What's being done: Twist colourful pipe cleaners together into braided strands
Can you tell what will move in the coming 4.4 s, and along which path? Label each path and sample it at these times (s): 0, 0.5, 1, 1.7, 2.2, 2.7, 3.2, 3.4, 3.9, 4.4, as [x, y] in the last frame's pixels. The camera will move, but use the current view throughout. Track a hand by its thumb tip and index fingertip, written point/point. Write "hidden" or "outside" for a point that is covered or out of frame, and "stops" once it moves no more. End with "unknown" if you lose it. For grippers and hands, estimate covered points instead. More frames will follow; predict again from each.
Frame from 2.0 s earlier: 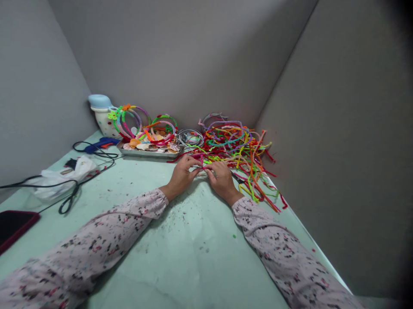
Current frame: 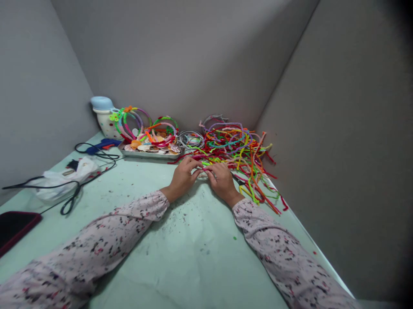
left hand: [202, 170]/[203, 167] [202, 170]/[203, 169] [203, 169]/[203, 168] [202, 167]/[202, 173] [202, 167]/[200, 175] [201, 168]/[198, 177] [201, 169]/[198, 178] [199, 172]/[202, 175] [201, 171]/[202, 170] [201, 171]/[203, 170]

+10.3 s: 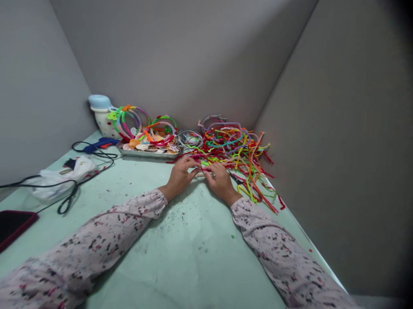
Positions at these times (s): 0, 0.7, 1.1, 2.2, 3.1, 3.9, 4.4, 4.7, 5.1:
left hand: [201, 169]/[202, 166] [200, 170]/[202, 167] [201, 169]/[201, 169] [200, 170]/[200, 174] [200, 168]/[198, 176] [198, 170]/[200, 175] [199, 173]/[200, 172] stops

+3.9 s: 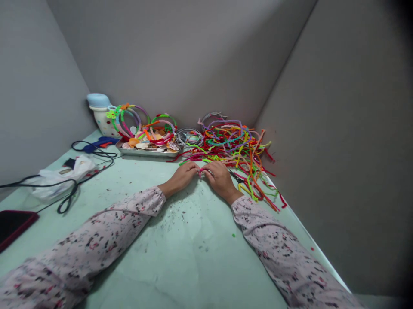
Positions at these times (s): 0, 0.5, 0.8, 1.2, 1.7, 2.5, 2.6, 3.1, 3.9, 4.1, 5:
left hand: [198, 169]/[200, 174] [199, 171]/[200, 171] [199, 170]/[201, 171] [200, 169]/[200, 170] [200, 170]/[201, 171] [201, 171]/[199, 172] [200, 171]/[200, 171] [200, 170]/[198, 173] [198, 168]/[194, 175] [198, 168]/[194, 175] [199, 168]/[202, 166]

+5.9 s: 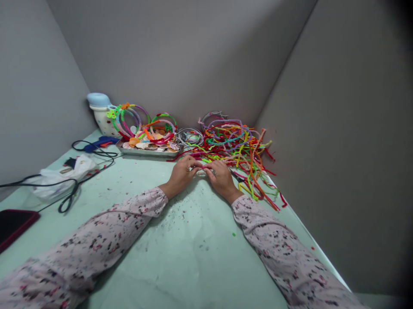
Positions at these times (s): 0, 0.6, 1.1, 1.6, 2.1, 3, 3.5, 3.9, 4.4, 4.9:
left hand: [200, 167]/[202, 166] [201, 167]/[202, 167] [200, 168]/[201, 171] [199, 169]/[199, 174] [197, 171]/[201, 170] [200, 170]/[201, 170] [200, 170]/[201, 171] [201, 169]/[202, 172] [198, 170]/[199, 174] [200, 165]/[199, 170]

